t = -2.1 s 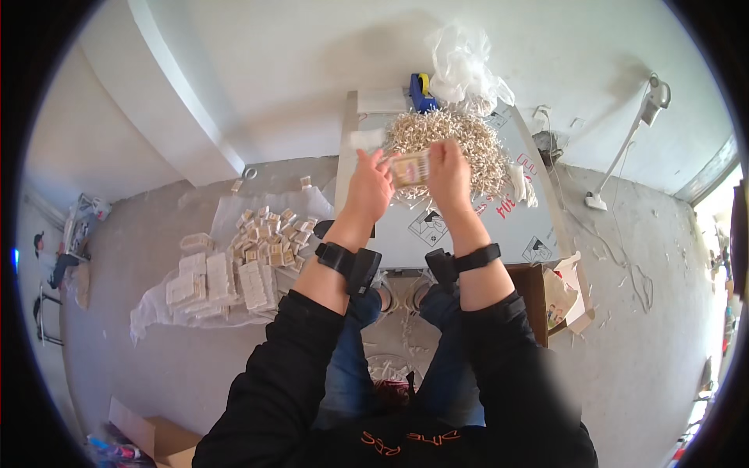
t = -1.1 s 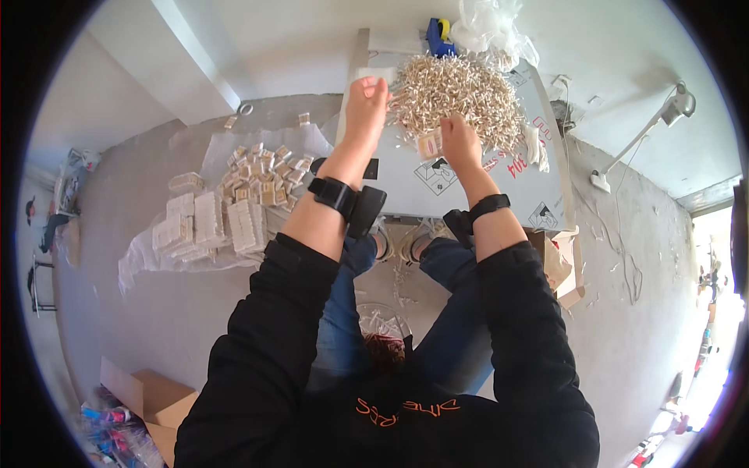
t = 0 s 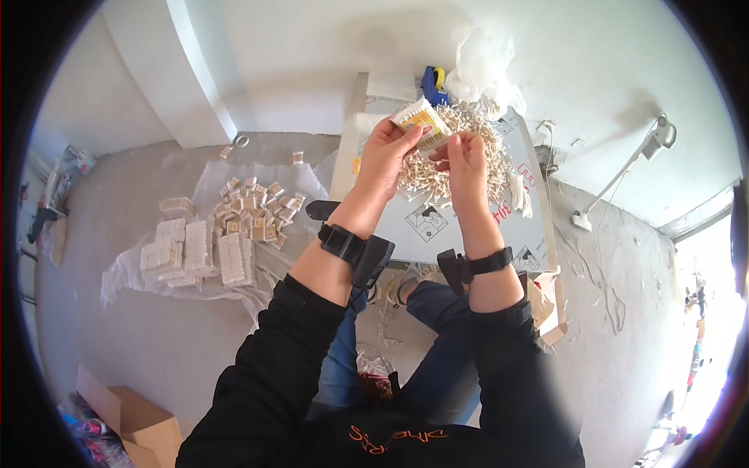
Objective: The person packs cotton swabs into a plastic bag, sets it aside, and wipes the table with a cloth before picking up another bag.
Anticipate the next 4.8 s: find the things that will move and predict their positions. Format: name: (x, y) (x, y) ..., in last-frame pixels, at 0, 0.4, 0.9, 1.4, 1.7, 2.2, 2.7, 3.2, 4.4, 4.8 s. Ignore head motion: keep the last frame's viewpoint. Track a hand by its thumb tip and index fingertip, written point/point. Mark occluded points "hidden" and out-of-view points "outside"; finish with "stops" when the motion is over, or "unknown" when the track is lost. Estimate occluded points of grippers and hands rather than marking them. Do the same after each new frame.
clear plastic pack of cotton swabs: (423, 124) (438, 131) (439, 150) (440, 157) (437, 158) (440, 142) (437, 158) (439, 152) (240, 147) hidden
left hand: (418, 127)/(415, 119) (435, 146)/(432, 134) (449, 160)/(447, 141) (448, 168)/(452, 147) (432, 164)/(454, 158) (438, 153)/(434, 135) (445, 166)/(445, 145) (437, 150)/(435, 144) (234, 142)/(225, 138) (248, 232)/(250, 236)
right hand: (455, 136)/(447, 146) (440, 148)/(443, 139) (445, 160)/(451, 137) (443, 165)/(445, 139) (458, 146)/(446, 137) (442, 155)/(444, 140) (442, 164)/(441, 144) (443, 159)/(447, 142) (499, 146)/(497, 147) (527, 148)/(520, 156)

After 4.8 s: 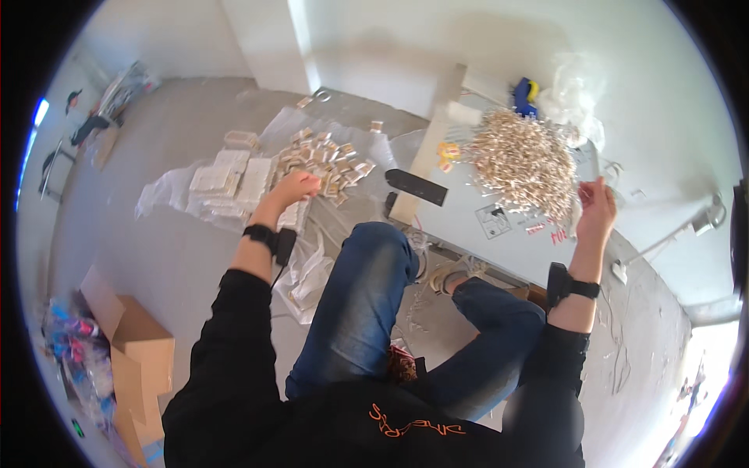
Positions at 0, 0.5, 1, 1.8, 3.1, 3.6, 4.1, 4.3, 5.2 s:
left hand: (318, 180)/(316, 185) (348, 233)/(398, 252) (383, 284)/(404, 298) (389, 276)/(411, 301) (261, 204)/(274, 224) (233, 219)/(248, 232) (223, 249)/(208, 246) (228, 226)/(215, 222) (195, 228)/(191, 246)
right hand: (600, 180)/(592, 185) (547, 301)/(538, 287) (536, 338)/(528, 327) (491, 325)/(481, 319) (560, 356)/(551, 357) (582, 364)/(572, 365) (601, 377)/(589, 377) (607, 387)/(597, 388) (577, 406)/(578, 409)

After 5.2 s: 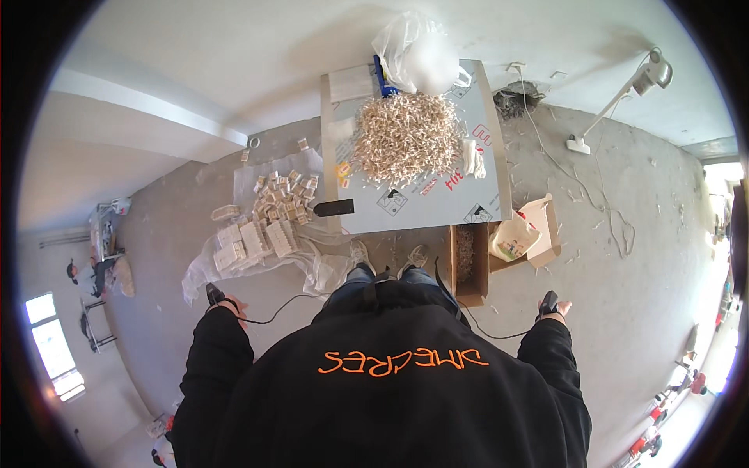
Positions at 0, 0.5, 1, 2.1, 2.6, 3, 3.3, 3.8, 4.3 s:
left hand: (243, 305)/(247, 311) (223, 295)/(240, 295) (222, 310)/(239, 306) (251, 247)/(252, 248) (225, 253)/(231, 253) (251, 251)/(248, 252) (294, 211)/(295, 210) (374, 204)/(374, 200) (400, 161)/(399, 144)
right hand: (549, 296)/(553, 298) (541, 284)/(553, 283) unknown

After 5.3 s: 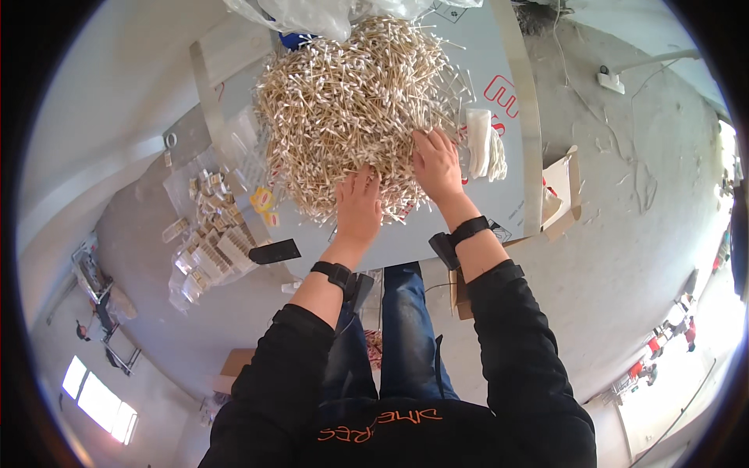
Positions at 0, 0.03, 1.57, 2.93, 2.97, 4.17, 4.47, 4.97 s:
folded white cloth: (485, 144) (485, 144) (485, 144) (485, 144) (485, 144) (510, 122) stops
left hand: (376, 201)/(377, 179) (374, 202)/(376, 179) (362, 192)/(369, 181) (408, 174)/(410, 147) (405, 179)/(410, 154) (380, 207)/(381, 174) (374, 222)/(374, 198) (354, 195)/(344, 170)
right hand: (420, 151)/(418, 134) (422, 151)/(419, 134) (405, 94)/(410, 99) (480, 275)/(489, 266) (480, 271)/(488, 262) (501, 143)/(514, 121) (470, 147)/(479, 125) (422, 186)/(416, 169)

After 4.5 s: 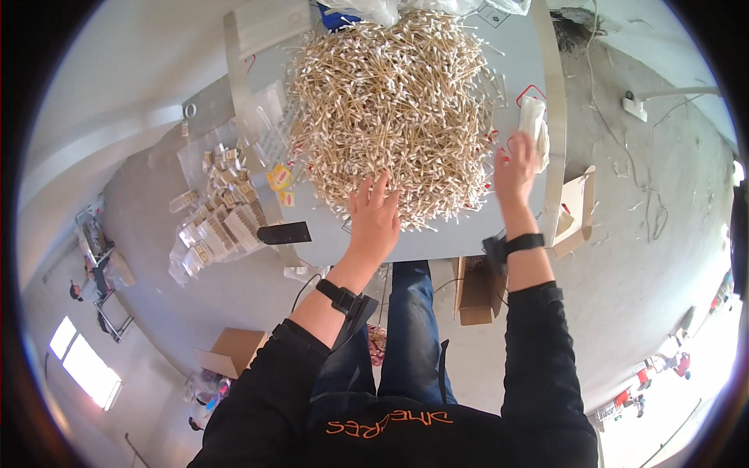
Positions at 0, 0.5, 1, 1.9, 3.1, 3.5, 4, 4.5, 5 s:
left hand: (393, 214)/(396, 190) (374, 185)/(367, 158) (372, 208)/(374, 184) (365, 211)/(369, 199) (434, 133)/(435, 133) (429, 131)/(429, 133) (433, 131)/(431, 132) (411, 155)/(411, 153) (392, 170)/(394, 171)
right hand: (498, 152)/(509, 131) (445, 184)/(442, 166) (427, 208)/(418, 191) (440, 132)/(440, 128) (485, 294)/(487, 292) (481, 275)/(479, 273) (478, 275)/(475, 273) (471, 223)/(471, 218) (446, 173)/(441, 178)

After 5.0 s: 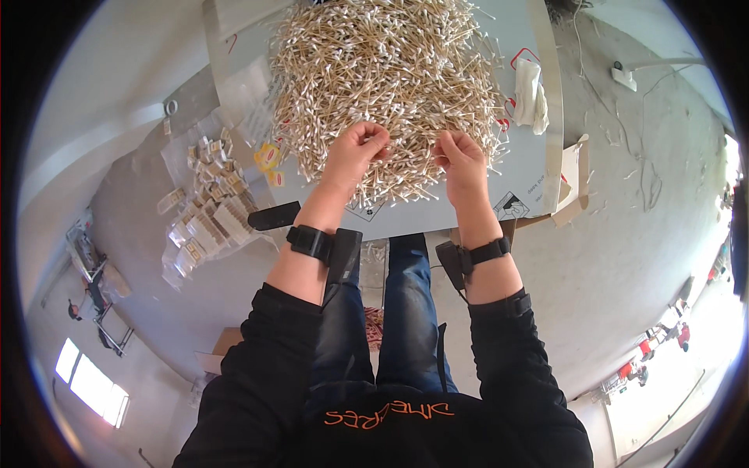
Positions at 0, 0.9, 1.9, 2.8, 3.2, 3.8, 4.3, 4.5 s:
left hand: (386, 135)/(388, 136) (383, 167)/(400, 151) (393, 105)/(395, 84) (405, 97)/(402, 80) (422, 70)/(421, 43) (464, 95)/(471, 71) (375, 94)/(370, 70) (373, 120)/(367, 96)
right hand: (442, 135)/(438, 140) (492, 242)/(497, 240) (484, 238)/(487, 232) (484, 238)/(485, 233) (481, 237)/(483, 232) (479, 235)/(479, 232) stops

